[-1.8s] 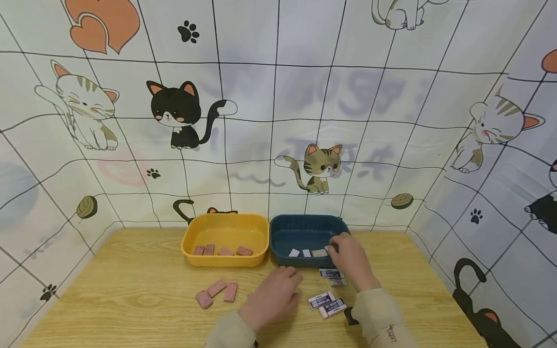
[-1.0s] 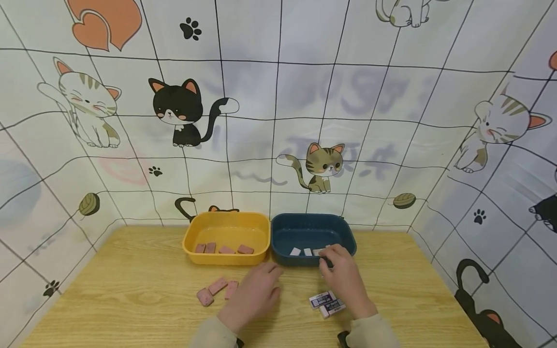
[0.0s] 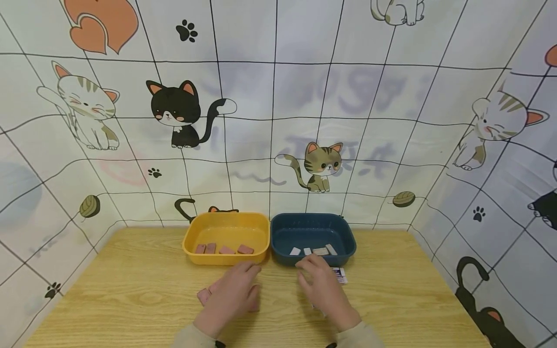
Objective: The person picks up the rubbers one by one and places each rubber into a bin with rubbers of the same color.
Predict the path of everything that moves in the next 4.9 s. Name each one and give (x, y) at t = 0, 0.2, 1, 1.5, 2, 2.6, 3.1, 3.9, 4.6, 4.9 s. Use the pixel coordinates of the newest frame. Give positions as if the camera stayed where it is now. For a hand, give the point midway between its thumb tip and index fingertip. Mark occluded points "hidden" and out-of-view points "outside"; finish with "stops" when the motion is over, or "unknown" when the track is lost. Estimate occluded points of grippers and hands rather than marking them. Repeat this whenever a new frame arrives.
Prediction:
pink rubber: (255, 304) (255, 304) (255, 304) (255, 304) (257, 304) (255, 302) (250, 298) (243, 281) (236, 260) (236, 252)
left hand: (263, 278) (259, 279) (257, 297) (257, 307) (258, 309) (258, 308) (252, 299) (246, 284) (239, 264) (238, 257)
right hand: (301, 271) (297, 273) (285, 284) (282, 288) (279, 293) (278, 294) (277, 294) (275, 285) (271, 277) (270, 275)

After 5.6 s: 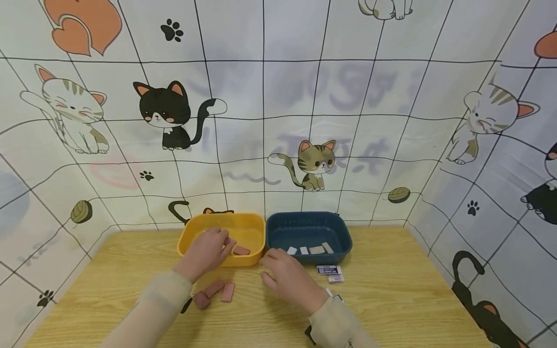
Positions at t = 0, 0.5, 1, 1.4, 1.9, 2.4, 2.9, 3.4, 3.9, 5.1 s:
left hand: (233, 246) (232, 243) (230, 243) (230, 245) (228, 246) (227, 246) (228, 242) (232, 240) (243, 246) (260, 265)
right hand: (262, 269) (263, 269) (262, 269) (264, 270) (264, 270) (266, 271) (270, 271) (276, 271) (283, 271) (308, 269)

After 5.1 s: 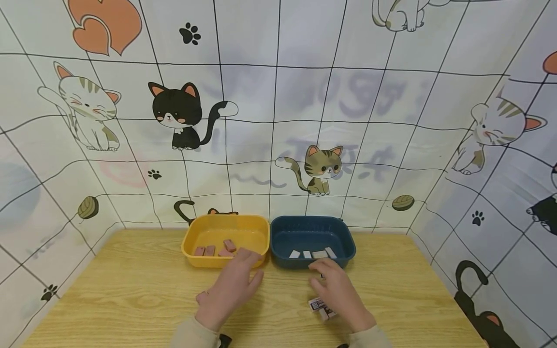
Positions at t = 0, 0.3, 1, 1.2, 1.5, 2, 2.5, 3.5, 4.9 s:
white rubber with blue sleeve: hidden hidden hidden hidden hidden hidden (339, 282) (334, 278) (306, 255)
left hand: (266, 267) (270, 269) (283, 282) (286, 286) (290, 291) (297, 298) (302, 302) (297, 296) (287, 285)
right hand: (313, 273) (318, 272) (330, 272) (335, 274) (337, 278) (340, 283) (342, 286) (339, 278) (308, 255)

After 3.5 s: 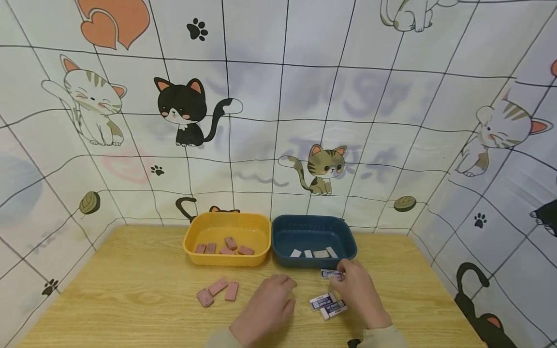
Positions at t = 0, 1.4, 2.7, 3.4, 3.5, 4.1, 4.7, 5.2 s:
white rubber with blue sleeve: (336, 277) (308, 254) (287, 248) stops
left hand: (298, 295) (289, 284) (288, 283) (283, 282) (282, 281) (274, 281) (264, 283) (259, 282)
right hand: (341, 278) (310, 255) (290, 246) (295, 243) (295, 244) (298, 252) (301, 263) (303, 268)

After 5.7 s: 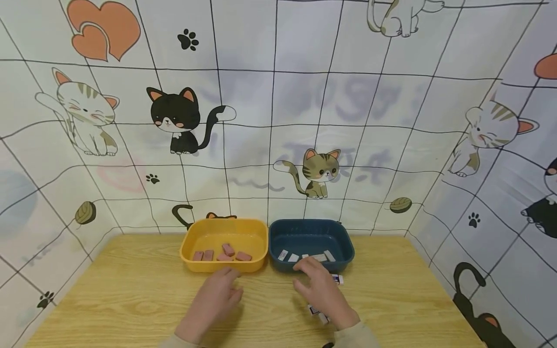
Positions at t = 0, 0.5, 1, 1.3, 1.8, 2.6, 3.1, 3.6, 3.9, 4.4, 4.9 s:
pink rubber: (230, 298) (230, 298) (230, 298) (230, 298) (231, 297) (232, 293) (234, 285) (235, 273) (237, 264) (243, 254) (250, 249)
left hand: (245, 285) (238, 284) (238, 288) (237, 293) (233, 300) (237, 295) (243, 288) (241, 279) (242, 265) (248, 258) (254, 252)
right hand: (297, 275) (292, 279) (284, 284) (277, 290) (269, 299) (264, 303) (264, 303) (265, 299) (267, 296) (269, 292) (271, 289)

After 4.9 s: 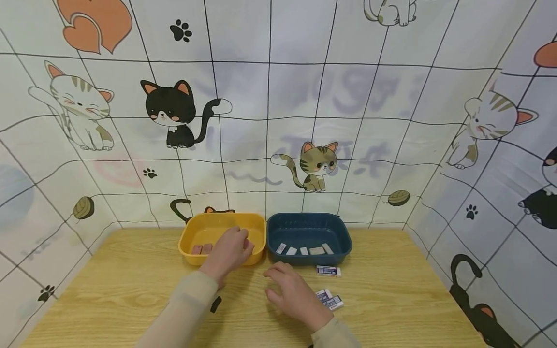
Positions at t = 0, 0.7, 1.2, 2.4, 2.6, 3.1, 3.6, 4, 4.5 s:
left hand: (251, 246) (255, 244) (256, 245) (254, 234) (256, 238) (257, 246) (262, 257) (266, 265) (275, 277)
right hand: (268, 283) (270, 280) (272, 283) (280, 282) (282, 282) (293, 278) (309, 275) (315, 278) (316, 288)

